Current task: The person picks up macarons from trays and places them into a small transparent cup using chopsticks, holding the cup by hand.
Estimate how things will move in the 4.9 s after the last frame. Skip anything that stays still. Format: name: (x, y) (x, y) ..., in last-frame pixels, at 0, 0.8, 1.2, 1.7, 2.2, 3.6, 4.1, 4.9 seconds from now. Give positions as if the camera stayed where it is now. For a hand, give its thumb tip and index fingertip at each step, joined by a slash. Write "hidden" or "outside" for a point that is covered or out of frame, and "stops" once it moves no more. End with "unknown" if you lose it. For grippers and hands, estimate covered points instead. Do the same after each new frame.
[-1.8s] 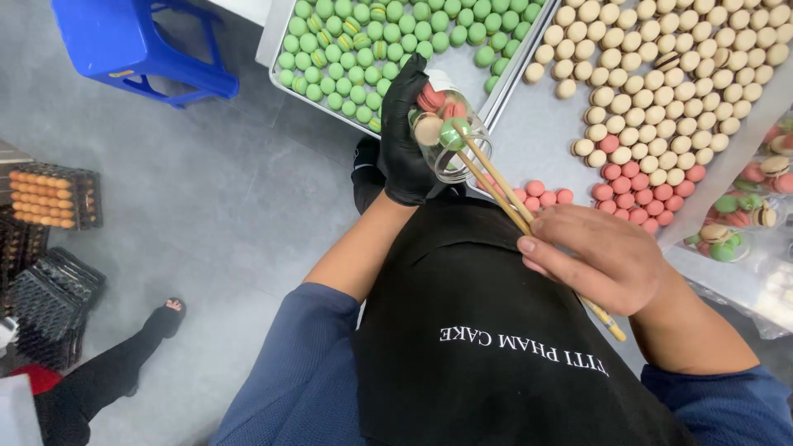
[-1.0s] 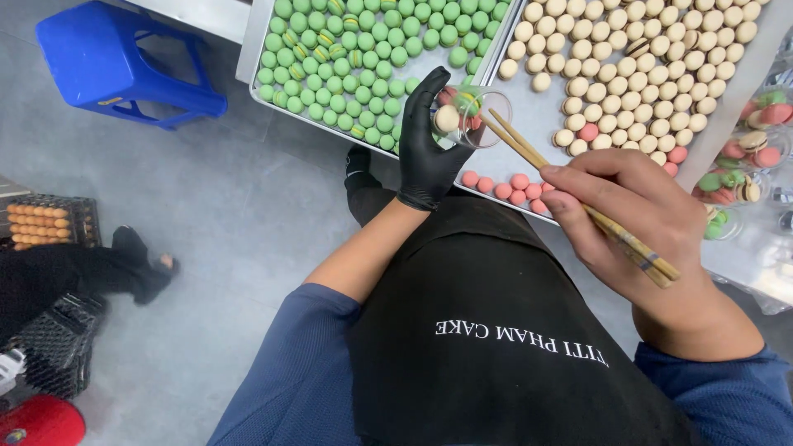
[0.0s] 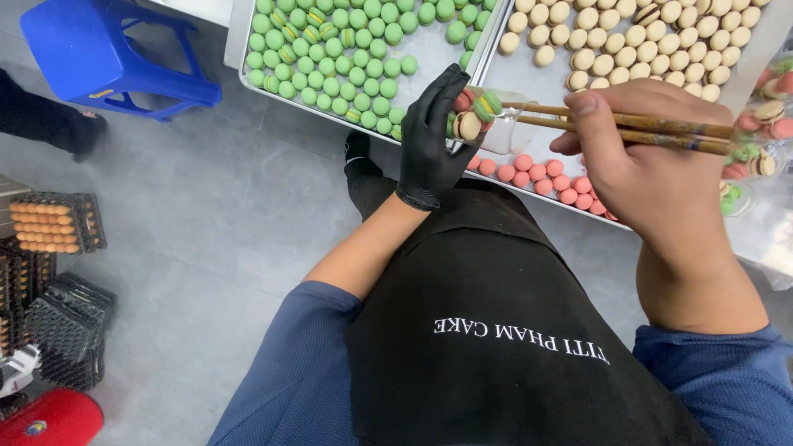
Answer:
wooden chopsticks: (613, 124) (640, 174) (753, 167) (667, 191) (643, 179) (639, 206) (493, 89) (506, 67)
small clear plastic cup: (491, 121) (490, 136) (525, 140) (531, 118) (513, 138) (502, 146) (424, 136) (393, 121)
green macaron: (487, 107) (501, 126) (530, 139) (542, 118) (525, 134) (509, 135) (428, 126) (396, 110)
cream macaron: hidden hidden (571, 116) (571, 116) (571, 116) (491, 155) (423, 146) (396, 131)
left hand: (479, 130)/(461, 78) (498, 157)/(486, 86) (523, 172)/(526, 112) (535, 144)/(542, 91) (524, 160)/(525, 104) (502, 167)/(511, 111) (439, 152)/(415, 101) (410, 135)/(379, 88)
right hand: (585, 89)/(578, 103) (597, 159)/(599, 147) (764, 162)/(741, 164) (670, 182)/(659, 185) (640, 171)/(635, 170) (633, 199)/(623, 198) (497, 86)/(493, 82) (503, 57)/(498, 50)

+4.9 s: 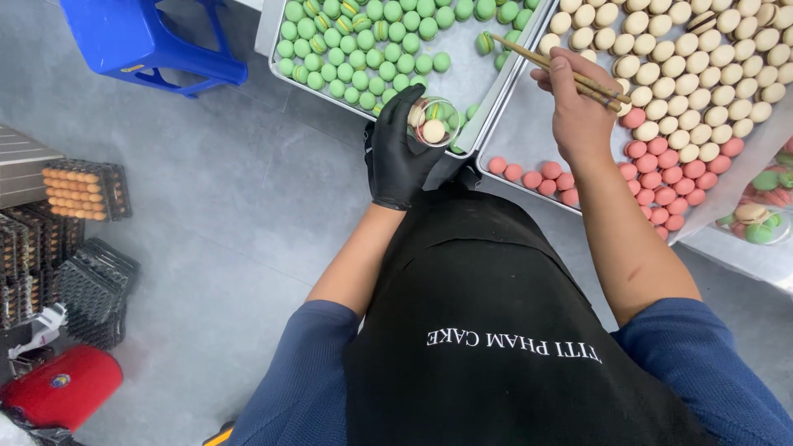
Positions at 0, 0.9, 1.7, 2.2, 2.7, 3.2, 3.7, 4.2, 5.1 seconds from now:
wooden chopsticks: (558, 71) (551, 88) (548, 86) (594, 164) (584, 172) (636, 160) (527, 111) (559, 107) (675, 154)
small clear plastic cup: (432, 123) (443, 120) (441, 118) (450, 123) (483, 129) (459, 116) (423, 119) (410, 112) (444, 123)
green macaron: (436, 111) hidden hidden hidden hidden hidden hidden (410, 102) (453, 111)
cream macaron: (432, 130) (438, 126) (439, 123) (444, 128) (475, 134) (561, 122) hidden hidden (570, 131)
green macaron: (484, 43) (479, 52) (483, 52) (480, 69) (480, 69) (480, 69) (480, 69) (463, 73) (438, 134)
left hand: (448, 138)/(421, 88) (439, 139)/(436, 84) (440, 136)/(428, 84) (444, 138)/(441, 86) (476, 147)/(489, 92) (453, 133)/(452, 81) (428, 128)/(405, 86) (430, 124)/(391, 85) (469, 132)/(433, 88)
right hand: (556, 60)/(551, 52) (563, 74)/(540, 74) (555, 70)/(540, 67) (603, 153)/(582, 155) (584, 160)/(566, 160) (646, 149)/(633, 153) (527, 106)/(519, 102) (572, 93)/(554, 91) (695, 143)/(668, 142)

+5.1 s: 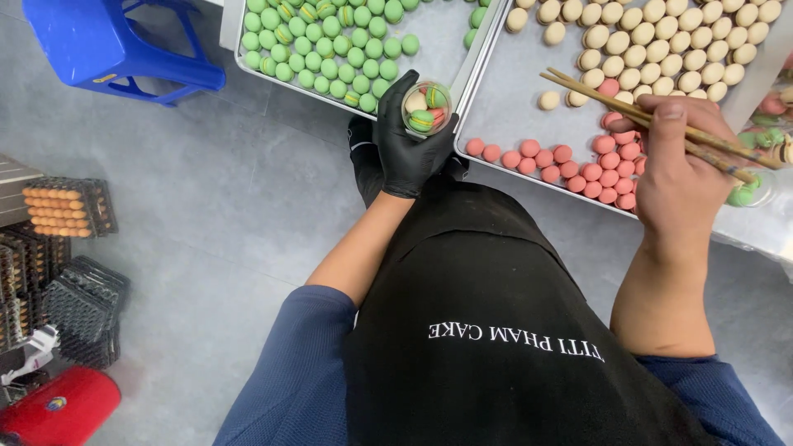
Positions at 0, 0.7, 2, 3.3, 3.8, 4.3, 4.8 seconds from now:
wooden chopsticks: (654, 121) (569, 100) (592, 207) (655, 191) (634, 181) (638, 218) (646, 237)
small clear plastic cup: (426, 109) (378, 145) (504, 141) (502, 137) (508, 140) (511, 137) (517, 140)
green macaron: (435, 97) (389, 137) (517, 139) hidden hidden hidden hidden
cream macaron: (549, 100) (549, 100) (549, 100) (549, 100) (562, 130) (499, 135) (492, 145)
green macaron: (421, 120) (373, 158) (494, 148) (495, 145) (501, 145) stops
pink macaron: (475, 147) (475, 147) (475, 147) (465, 125) (467, 127) (470, 123) (475, 121)
left hand: (452, 117)/(413, 74) (405, 156)/(367, 116) (513, 165)/(518, 111) (513, 166)/(515, 105) (513, 165)/(519, 107) (510, 163)/(521, 103) (509, 162)/(530, 101)
right hand: (673, 108)/(647, 110) (558, 89)/(555, 105) (578, 203)/(574, 198) (674, 180)/(648, 173) (640, 170)/(626, 170) (657, 221)/(628, 213) (657, 234)/(636, 225)

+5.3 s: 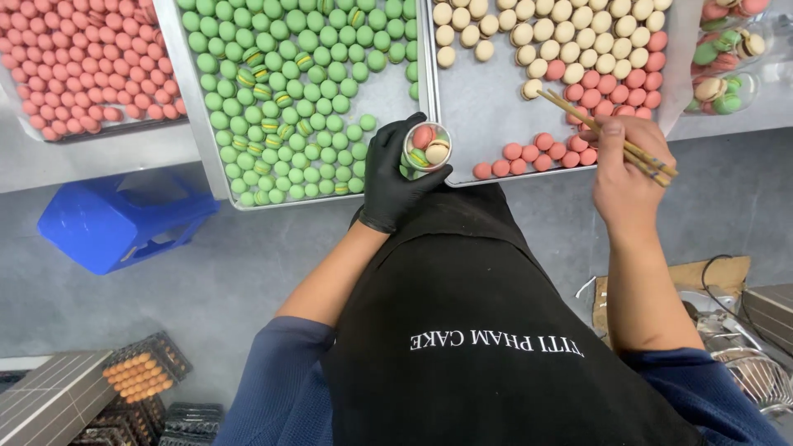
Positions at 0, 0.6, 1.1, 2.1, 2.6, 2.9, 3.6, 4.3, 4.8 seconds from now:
wooden chopsticks: (608, 136) (603, 160) (590, 158) (570, 192) (580, 195) (600, 166) (656, 152) (714, 200) (740, 221)
small clear plastic cup: (426, 149) (426, 151) (431, 153) (438, 151) (452, 155) (464, 165) (495, 123) (607, 101) outside
cream macaron: (436, 152) (423, 157) (430, 160) (450, 158) (463, 162) (473, 153) (496, 133) (598, 114) (785, 187)
pink macaron: (544, 141) (544, 141) (548, 135) (439, 152) (454, 155) (471, 168) (498, 115) (720, 75) outside
left hand: (447, 171)/(421, 121) (437, 171)/(412, 123) (439, 172)/(419, 126) (449, 171)/(430, 119) (448, 173)/(445, 118) (449, 183)/(467, 129) (489, 145)/(495, 94) (561, 138)/(571, 69) (656, 174)/(722, 106)
right hand: (614, 123)/(597, 128) (595, 146)/(588, 149) (582, 147)/(579, 150) (572, 189)/(558, 181) (572, 192)/(563, 184) (579, 158)/(566, 157) (729, 156)/(699, 163) (686, 175)/(691, 160) (680, 185)/(730, 164)

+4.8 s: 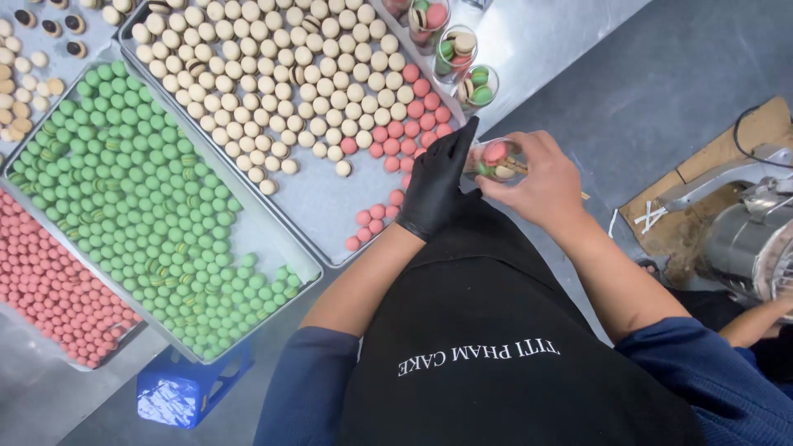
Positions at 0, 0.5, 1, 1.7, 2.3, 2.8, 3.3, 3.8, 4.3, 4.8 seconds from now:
wooden chopsticks: (545, 180) (568, 141) (548, 102) (534, 69) (535, 101) (529, 7) (566, 10) (603, 14) (391, 217) (334, 206)
small clear plastic cup: (496, 160) (528, 131) (552, 127) (552, 127) (513, 115) (480, 63) stops
small clear plastic cup: hidden (549, 13) (549, 13) (549, 13) (549, 13) (549, 13) (549, 13) (535, 12) (365, 217) (258, 264)
clear cup filled with macarons: (477, 88) (484, 97) (487, 83) (506, 95) (482, 79) (452, 26) stops
clear cup filled with macarons: (455, 53) (455, 53) (455, 53) (462, 58) (435, 13) stops
cream macaron: (506, 170) (541, 136) (568, 132) (568, 132) (535, 117) (395, 96) stops
pink macaron: (494, 152) (493, 126) (468, 48) stops
left hand: (465, 178)/(453, 117) (466, 121)/(496, 77) (461, 119)/(473, 56) (456, 75)/(474, 2) (524, 137)/(513, 77) (556, 142)/(546, 77) (463, 225)/(437, 164) (436, 204)/(420, 168) (393, 238)/(362, 196) (281, 278)/(257, 257)
right hand: (482, 179)/(506, 141) (502, 157)/(515, 110) (547, 136)/(537, 75) (539, 81)/(514, 41) (536, 136)/(522, 71) (527, 15)/(517, 7) outside (543, 12)/(555, 3) (361, 230)/(355, 214) (320, 199)/(330, 202)

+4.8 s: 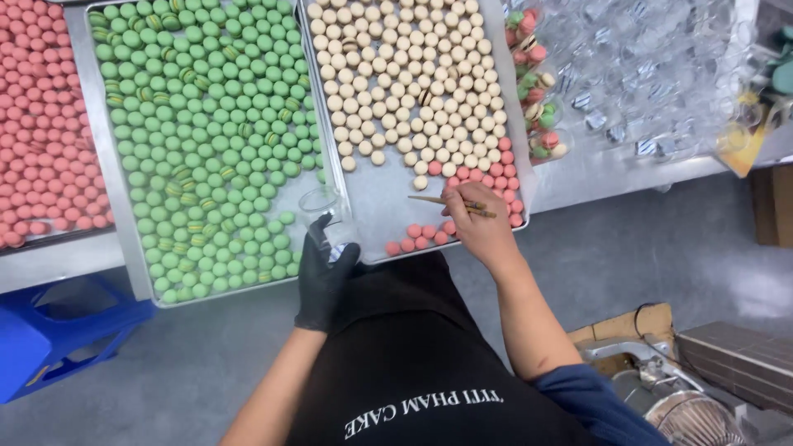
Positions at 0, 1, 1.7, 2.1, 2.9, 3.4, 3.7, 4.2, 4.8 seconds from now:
wooden chopsticks: (454, 204) (484, 132) (496, 205) (541, 225) (531, 190) (545, 194) (538, 207) (498, 223) (485, 218)
small clear plastic cup: (328, 223) (375, 223) (388, 221) (384, 231) stops
cream macaron: (410, 159) (447, 134) (401, 210) (367, 228) (365, 233) (373, 233) stops
pink macaron: hidden hidden hidden (490, 178) (490, 178) (475, 197) (441, 224) (441, 224) (430, 231)
left hand: (356, 249)/(330, 216) (395, 248)/(363, 206) (398, 239)/(365, 200) (385, 250)/(361, 213) (386, 256)/(362, 215) (394, 252)/(365, 214) stops
right hand: (447, 190)/(446, 199) (469, 124)/(469, 130) (493, 193)/(471, 197) (529, 217)/(512, 217) (524, 179)/(522, 182) (543, 181)/(533, 181) (536, 196)/(527, 196) (488, 217)/(482, 216) (476, 212)/(472, 214)

